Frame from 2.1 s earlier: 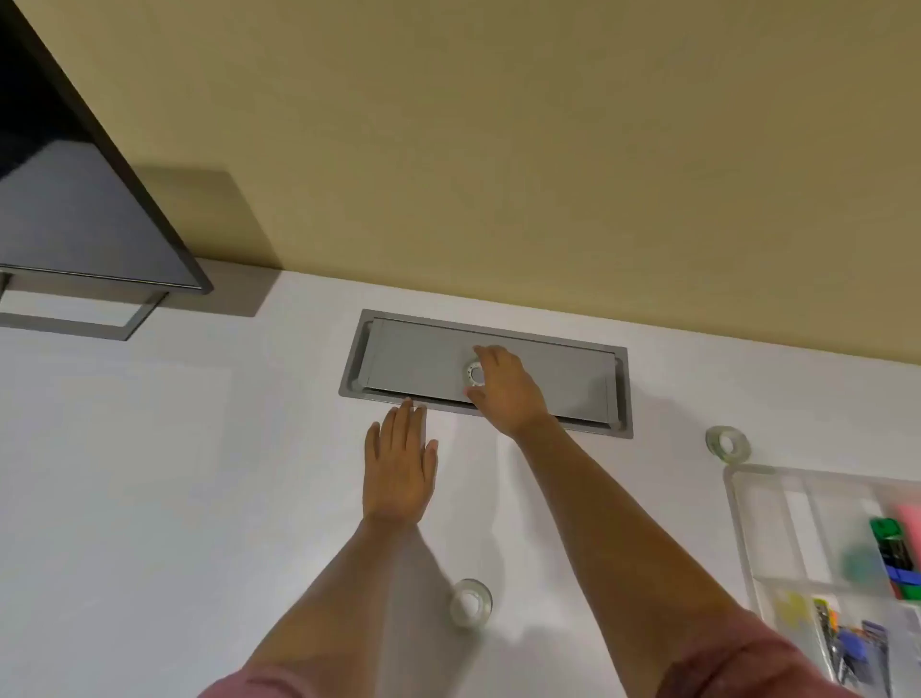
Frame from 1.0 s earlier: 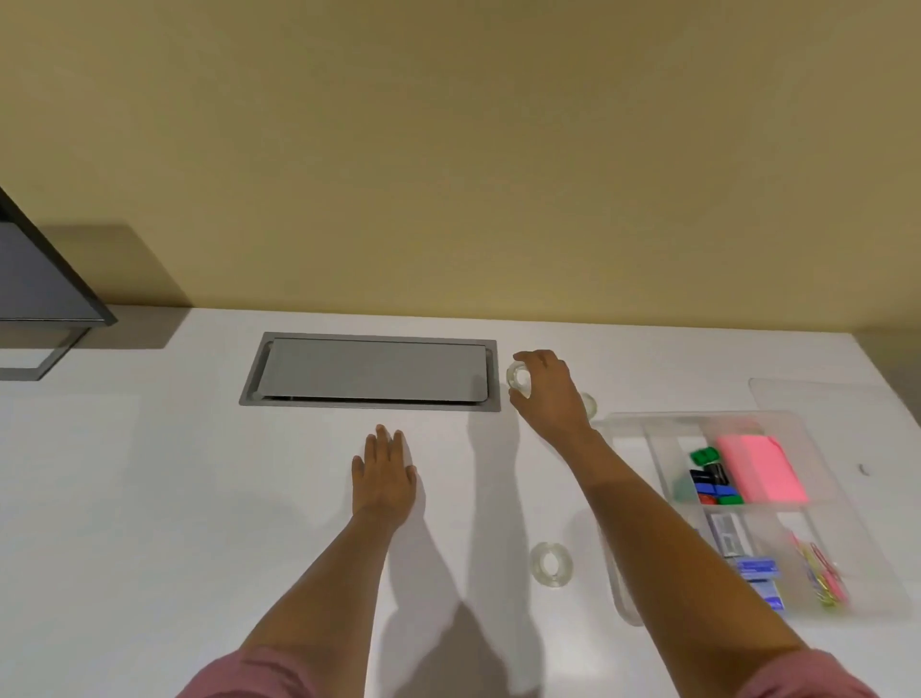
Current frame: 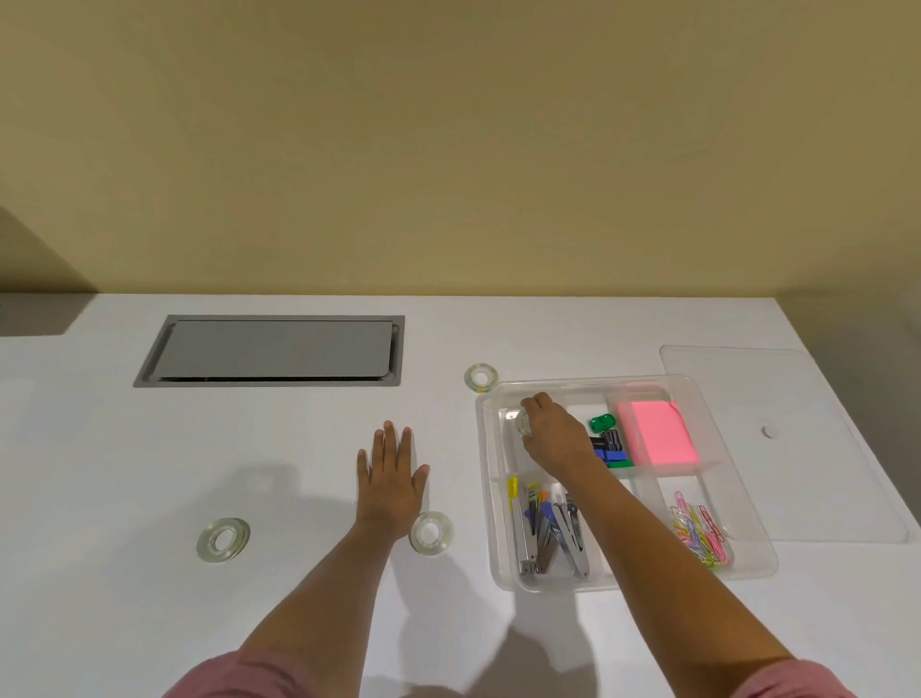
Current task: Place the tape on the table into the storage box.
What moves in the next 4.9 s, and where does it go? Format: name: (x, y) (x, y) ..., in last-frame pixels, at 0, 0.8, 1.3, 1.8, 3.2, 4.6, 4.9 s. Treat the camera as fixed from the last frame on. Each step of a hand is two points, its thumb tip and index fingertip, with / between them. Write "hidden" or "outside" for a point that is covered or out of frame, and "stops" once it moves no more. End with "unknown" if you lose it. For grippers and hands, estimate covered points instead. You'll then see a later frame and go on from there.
clear tape roll: (482, 377) (482, 377) (482, 377) (476, 373) (532, 426) (526, 422) (538, 423)
right hand: (529, 432)/(527, 405) (546, 429)/(521, 406) (504, 377)/(499, 364) (472, 375)/(487, 355) (547, 432)/(533, 406) (535, 431)/(516, 403) (477, 481)/(457, 454)

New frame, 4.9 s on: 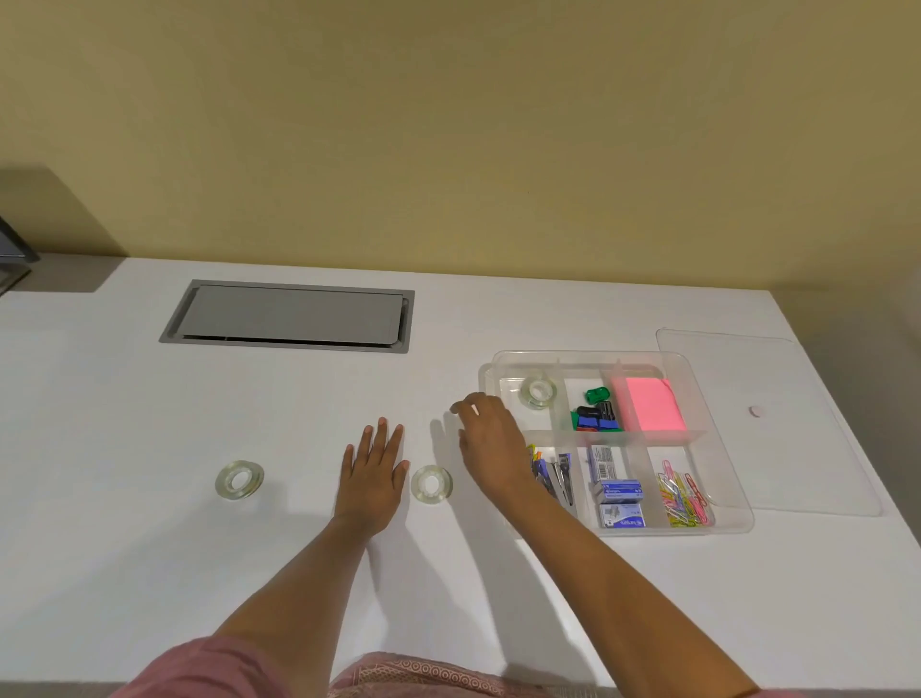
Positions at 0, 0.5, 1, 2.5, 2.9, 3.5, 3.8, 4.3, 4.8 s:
clear tape roll: (432, 484) (423, 479) (449, 427) (532, 411) (530, 408) (539, 416) stops
clear tape roll: (239, 479) (239, 479) (239, 479) (239, 479) (239, 479) (239, 479) (239, 479) (234, 470) (446, 376)
left hand: (401, 457)/(391, 421) (397, 473)/(390, 431) (405, 463)/(388, 429) (406, 440)/(396, 439) (410, 444)/(395, 419) (293, 451)/(296, 421) (204, 462)/(211, 431) (176, 468)/(187, 440) (292, 446)/(299, 419)
right hand: (477, 435)/(459, 410) (414, 497)/(423, 457) (444, 438)/(442, 404) (551, 412)/(533, 387) (545, 405)/(533, 383) (382, 423)/(384, 405) (259, 471)/(277, 433) (229, 475)/(228, 443) (438, 385)/(444, 354)

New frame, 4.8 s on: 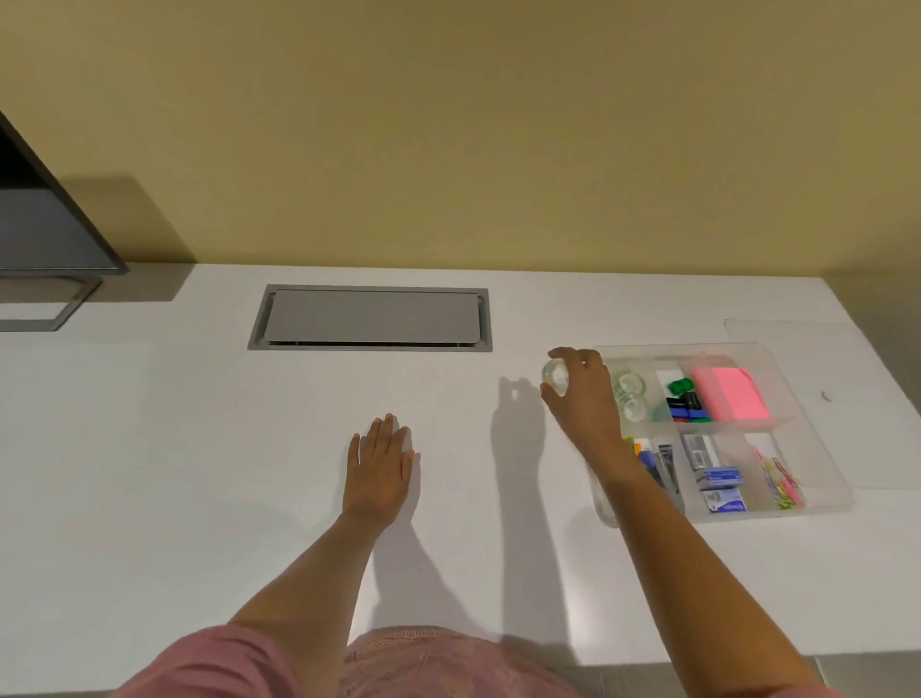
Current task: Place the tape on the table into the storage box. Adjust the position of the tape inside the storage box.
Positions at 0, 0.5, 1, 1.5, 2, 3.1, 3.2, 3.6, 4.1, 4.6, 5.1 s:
clear tape roll: (555, 376) (624, 378) (601, 379) (609, 378) (612, 377) (607, 383) (608, 384) hidden hidden hidden hidden
left hand: (404, 449)/(402, 422) (499, 435)/(490, 407) (509, 435)/(497, 409) (533, 409)/(529, 391) (620, 381)/(616, 354) (610, 388)/(606, 363) (612, 390)/(609, 361) (632, 403)/(629, 385) (623, 364)/(619, 357) (610, 344)/(604, 334) (602, 354)/(600, 349)
right hand: (550, 385)/(552, 355) (624, 393)/(625, 362) (607, 391)/(601, 363) (634, 378)/(627, 365) (650, 383)/(636, 369) (666, 352)/(654, 350) (674, 346)/(662, 345) (666, 353)/(659, 344) (643, 370)/(637, 359) (630, 390)/(615, 389) (650, 376)/(634, 370)

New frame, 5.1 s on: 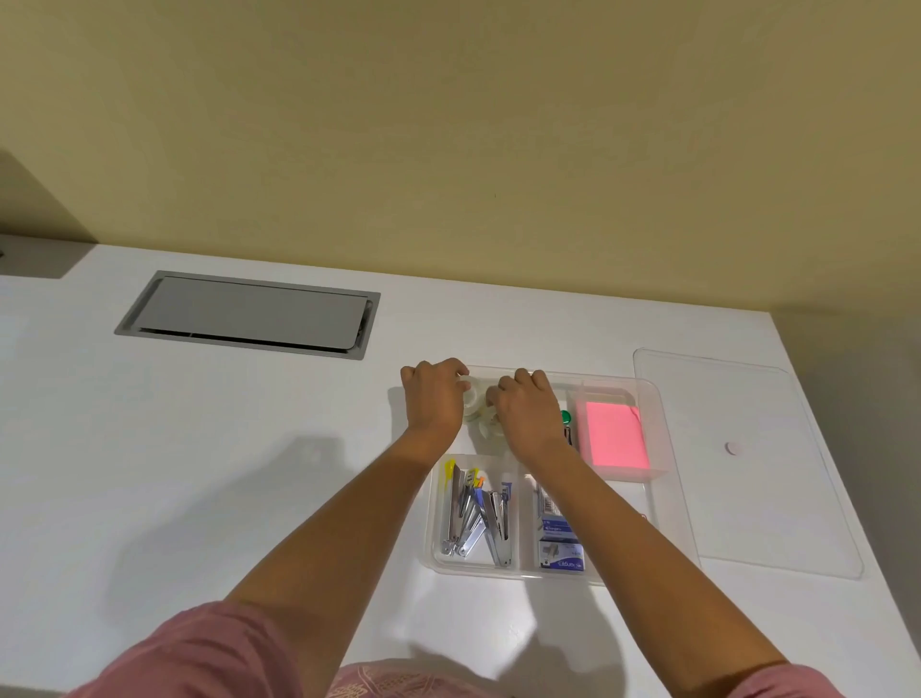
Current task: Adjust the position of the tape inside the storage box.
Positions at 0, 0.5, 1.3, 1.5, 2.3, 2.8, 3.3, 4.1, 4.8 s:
left hand: (455, 374)/(460, 368) (459, 409)/(470, 412) (450, 409)/(464, 406) (445, 412)/(459, 398) (450, 420)/(463, 410) (453, 423)/(465, 421) (464, 416)/(465, 413) (459, 409)/(467, 405) (462, 408)/(471, 406)
right hand: (508, 404)/(498, 395) (514, 394)/(501, 388) (512, 399)/(497, 402) (514, 394)/(500, 395) (527, 400)/(507, 396) (499, 415)/(483, 420) (520, 402)/(495, 396) (521, 401)/(499, 395) (511, 409)/(501, 412)

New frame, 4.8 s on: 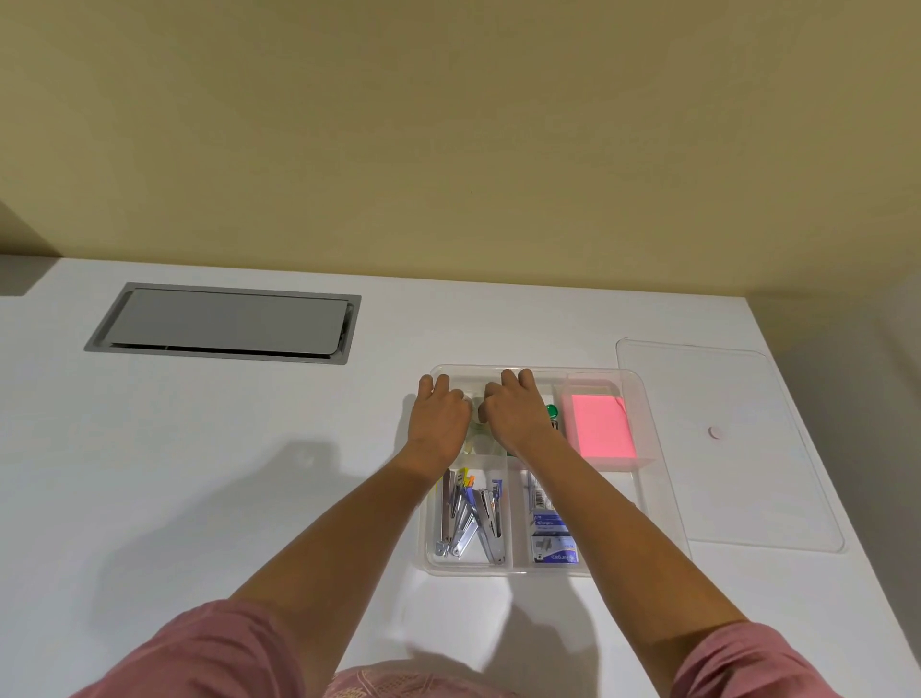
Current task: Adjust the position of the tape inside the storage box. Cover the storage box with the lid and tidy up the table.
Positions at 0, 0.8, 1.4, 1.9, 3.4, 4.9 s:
clear plastic lid with red dot: (715, 432) (715, 432) (715, 432) (715, 432) (714, 432) (715, 314)
left hand: (449, 409)/(458, 406) (447, 416)/(455, 407) (447, 416)/(455, 405) (422, 396)/(439, 378) (689, 451)/(655, 424) (610, 226)/(611, 247)
right hand: (498, 407)/(488, 410) (491, 404)/(492, 404) (496, 404)/(490, 394) (543, 387)/(539, 389) (820, 466)/(809, 457) (696, 440)/(653, 425)

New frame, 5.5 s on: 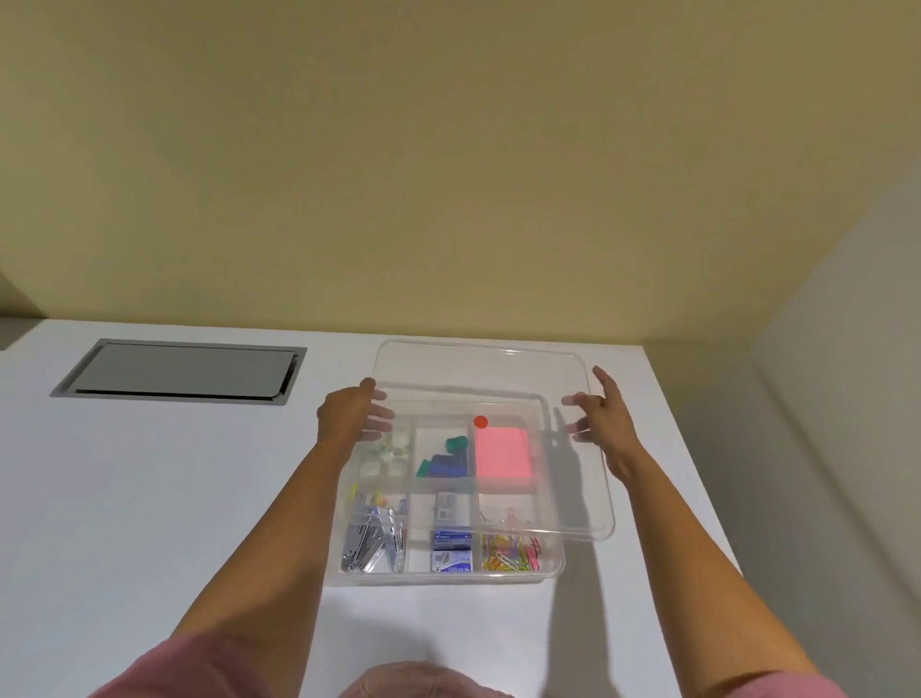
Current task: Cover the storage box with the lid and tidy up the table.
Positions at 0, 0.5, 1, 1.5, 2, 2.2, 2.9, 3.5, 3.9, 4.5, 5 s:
clear plastic lid with red dot: (481, 422) (451, 477) stops
left hand: (371, 384)/(381, 396) (346, 434)/(343, 435) (347, 415)/(343, 416) (346, 406)/(358, 426) (352, 406)/(348, 429) (347, 406)/(341, 432) (330, 478)/(334, 485) (322, 541)/(335, 558) (326, 548)/(339, 564) (336, 541)/(320, 529) (381, 463)/(363, 434)
right hand: (580, 396)/(592, 371) (544, 438)/(550, 422) (539, 412)/(532, 425) (533, 407)/(529, 425) (532, 405)/(529, 415) (534, 405)/(530, 416) (545, 483)/(542, 490) (551, 535)/(545, 539) (550, 550)/(547, 541) (548, 541)/(562, 516) (512, 459)/(527, 434)

